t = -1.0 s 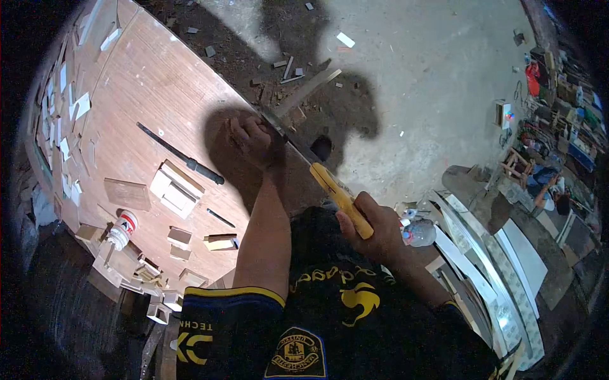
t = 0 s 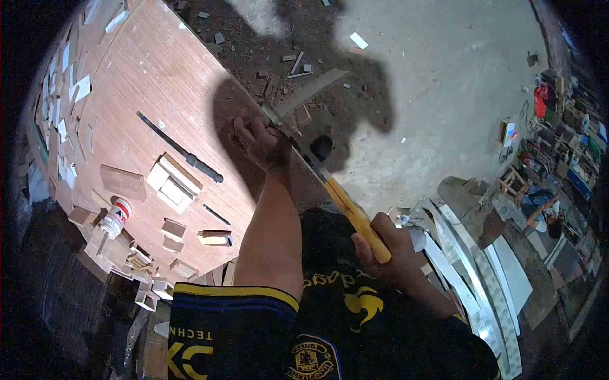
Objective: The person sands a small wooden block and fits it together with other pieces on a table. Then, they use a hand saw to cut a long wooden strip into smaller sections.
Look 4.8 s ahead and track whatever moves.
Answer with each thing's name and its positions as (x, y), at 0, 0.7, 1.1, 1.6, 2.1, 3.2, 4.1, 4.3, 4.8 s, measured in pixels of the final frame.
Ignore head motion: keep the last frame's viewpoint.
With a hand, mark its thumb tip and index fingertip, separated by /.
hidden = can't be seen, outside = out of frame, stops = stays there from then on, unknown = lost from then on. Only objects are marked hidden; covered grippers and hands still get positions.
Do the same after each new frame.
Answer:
hand saw with yellow handle: (325, 180) (329, 183) (312, 168) (325, 183) (319, 175) (321, 190) (358, 187) (392, 178) (412, 225)
long wooden strip: (306, 92) (310, 94) (305, 94) (306, 92) (306, 93) (307, 94) (301, 95) (309, 95) (322, 131)
left hand: (265, 119)/(258, 119) (273, 120)/(264, 123) (276, 112)/(266, 124) (272, 118)/(265, 120) (273, 115)/(261, 118) (273, 122)/(269, 127) (269, 118)/(264, 118) (265, 120)/(263, 120) (264, 135)/(256, 126)
right hand: (349, 235)/(365, 227) (354, 240)/(369, 237) (337, 221)/(354, 221) (350, 238)/(367, 237) (344, 230)/(362, 229) (339, 254)/(357, 249) (367, 241)/(385, 239) (400, 230)/(411, 239) (417, 263)/(419, 271)

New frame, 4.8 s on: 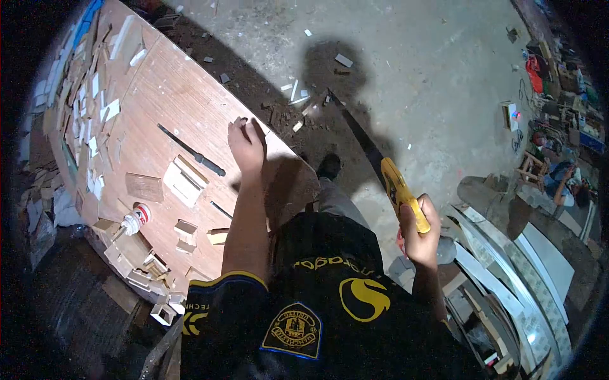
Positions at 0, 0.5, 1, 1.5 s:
hand saw with yellow handle: (382, 163) (311, 179) (254, 170) (241, 169)
short wooden strip piece: (261, 131) (243, 200) (206, 265) (185, 273)
left hand: (252, 126)/(246, 121) (249, 211)/(242, 207) (210, 271)/(203, 269) (189, 275)/(184, 271)
right hand: (402, 206)/(409, 217) (340, 219)/(348, 206) (285, 199)/(290, 191) (277, 204)/(274, 198)

